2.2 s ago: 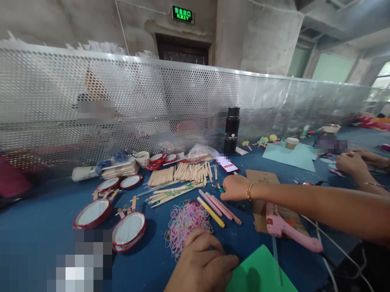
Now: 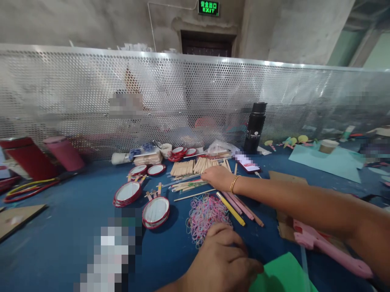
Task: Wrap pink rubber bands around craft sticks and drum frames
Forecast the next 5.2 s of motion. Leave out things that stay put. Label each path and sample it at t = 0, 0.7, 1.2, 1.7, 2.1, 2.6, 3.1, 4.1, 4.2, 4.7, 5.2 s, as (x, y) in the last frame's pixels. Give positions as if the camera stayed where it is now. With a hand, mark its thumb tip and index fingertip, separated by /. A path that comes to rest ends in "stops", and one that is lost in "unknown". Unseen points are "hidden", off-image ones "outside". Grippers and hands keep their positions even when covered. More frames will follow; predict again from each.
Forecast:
small red-rimmed white drum frame: (156, 170) (153, 171) (187, 171) (257, 238) (230, 235) (215, 239) (229, 232) (238, 227) (236, 220) (242, 215) (245, 205)
left hand: (262, 275)/(266, 270) (263, 281)/(264, 272) (263, 282)/(265, 270) (230, 214)/(228, 203) (224, 211)/(212, 193) (204, 205)/(200, 203) (209, 212)/(210, 199) (225, 216)/(218, 224) (221, 213)/(216, 223) (210, 207)/(206, 225) (224, 222)/(212, 237)
right hand: (207, 180)/(205, 182) (162, 176)/(161, 179) (197, 170)/(194, 169) (262, 221)/(250, 225) (239, 210)/(231, 197) (218, 210)/(210, 208) (230, 202)/(221, 190) (231, 199)/(227, 192) (232, 198)/(228, 191) (238, 194)/(234, 186) (241, 188)/(237, 181)

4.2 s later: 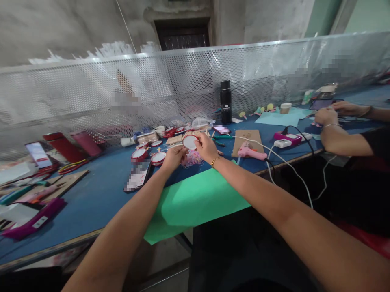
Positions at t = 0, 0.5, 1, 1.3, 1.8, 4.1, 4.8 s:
small red-rimmed white drum frame: (191, 143) (194, 140) (197, 137) (198, 136) (199, 137) (182, 148) (185, 146)
left hand: (189, 148)/(187, 154) (182, 145)/(181, 154) (189, 149)/(184, 158) (186, 144)/(181, 155) (200, 163)/(205, 163) (182, 146)/(186, 145) (188, 149)/(189, 149)
right hand: (195, 140)/(194, 139) (199, 138)/(198, 136) (202, 135)/(200, 133) (203, 136)/(201, 132) (203, 135)/(202, 131) (204, 145)/(202, 147) (191, 147)/(189, 147)

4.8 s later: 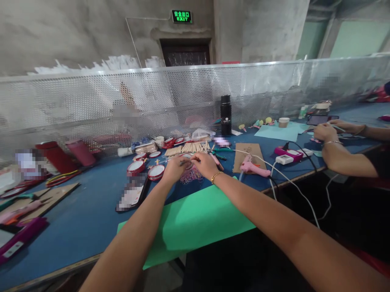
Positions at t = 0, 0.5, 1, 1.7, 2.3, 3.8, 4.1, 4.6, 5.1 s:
left hand: (190, 163)/(191, 162) (190, 163)/(192, 165) (188, 162)/(189, 165) (187, 159)/(189, 158) (189, 162)/(190, 163) (186, 156)/(186, 153) (188, 161)/(184, 147) (193, 164)/(188, 157) (194, 165)/(189, 157)
right hand: (193, 161)/(190, 161) (193, 163)/(190, 162) (193, 163)/(191, 163) (194, 159)/(194, 160) (193, 164)/(194, 165) (193, 150)/(193, 141) (187, 178)/(188, 152) (187, 179)/(188, 156) (187, 179)/(191, 159)

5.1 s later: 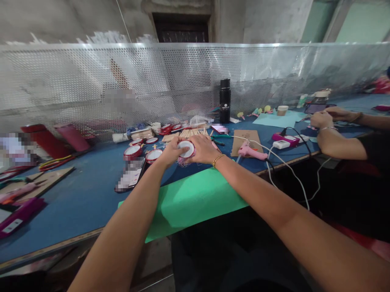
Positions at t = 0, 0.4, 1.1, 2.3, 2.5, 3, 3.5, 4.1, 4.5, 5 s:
small red-rimmed white drum frame: (186, 149) (185, 148) (183, 147) (177, 144) (174, 146) (176, 154) (177, 156) (178, 158) stops
left hand: (190, 149)/(185, 142) (190, 148)/(185, 141) (188, 146)/(183, 140) (179, 141)/(177, 140) (176, 141)/(175, 142) (178, 150)/(176, 149) (179, 150)/(178, 152) (179, 151)/(178, 152) (178, 153)/(177, 154) (181, 153)/(180, 152)
right hand: (183, 163)/(187, 144) (183, 161)/(187, 144) (184, 160)/(184, 142) (182, 146)/(184, 146) (180, 149)/(182, 151) (183, 154)/(176, 145) (184, 161)/(178, 149) (182, 163)/(178, 150) (182, 166)/(177, 152) (182, 166)/(178, 147)

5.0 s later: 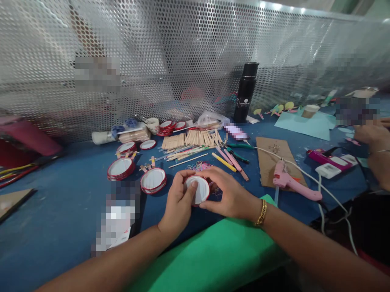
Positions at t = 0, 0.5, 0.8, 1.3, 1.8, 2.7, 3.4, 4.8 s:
small red-rimmed white drum frame: (197, 190) (197, 190) (196, 189) (195, 191) (194, 196) (198, 199) (196, 197) (191, 187)
left hand: (197, 181)/(194, 176) (198, 181)/(195, 177) (199, 181)/(196, 174) (202, 183)/(198, 174) (199, 184)/(198, 182) (195, 184)/(196, 187) (190, 178)/(188, 184) (198, 182)/(191, 171)
right hand: (201, 206)/(195, 175) (202, 209)/(197, 177) (201, 205)/(198, 175) (202, 204)/(197, 177) (200, 209)/(196, 184) (202, 211)/(198, 188) (205, 208)/(195, 185) (203, 195)/(194, 174)

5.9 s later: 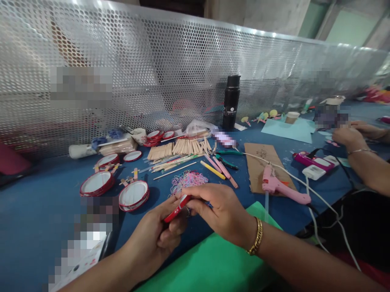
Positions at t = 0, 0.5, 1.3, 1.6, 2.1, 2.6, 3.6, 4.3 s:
small red-rimmed white drum frame: (177, 209) (177, 213) (174, 193) (174, 194) (176, 196) (173, 194) (171, 191) (166, 188)
pink rubber band: hidden hidden hidden hidden hidden (193, 170) (180, 197) (174, 205)
left hand: (184, 201)/(183, 209) (188, 209)/(183, 223) (184, 194)/(172, 181) (186, 197)/(172, 181) (189, 199)/(173, 180) (183, 194)/(181, 186) (185, 196)/(180, 199) (176, 190)/(174, 201)
right hand: (188, 204)/(179, 195) (183, 210)/(181, 200) (202, 165)/(194, 165) (201, 162)/(198, 163) (196, 168)/(195, 170) (196, 166)/(192, 167) (182, 194)/(177, 184) (188, 211)/(188, 217)

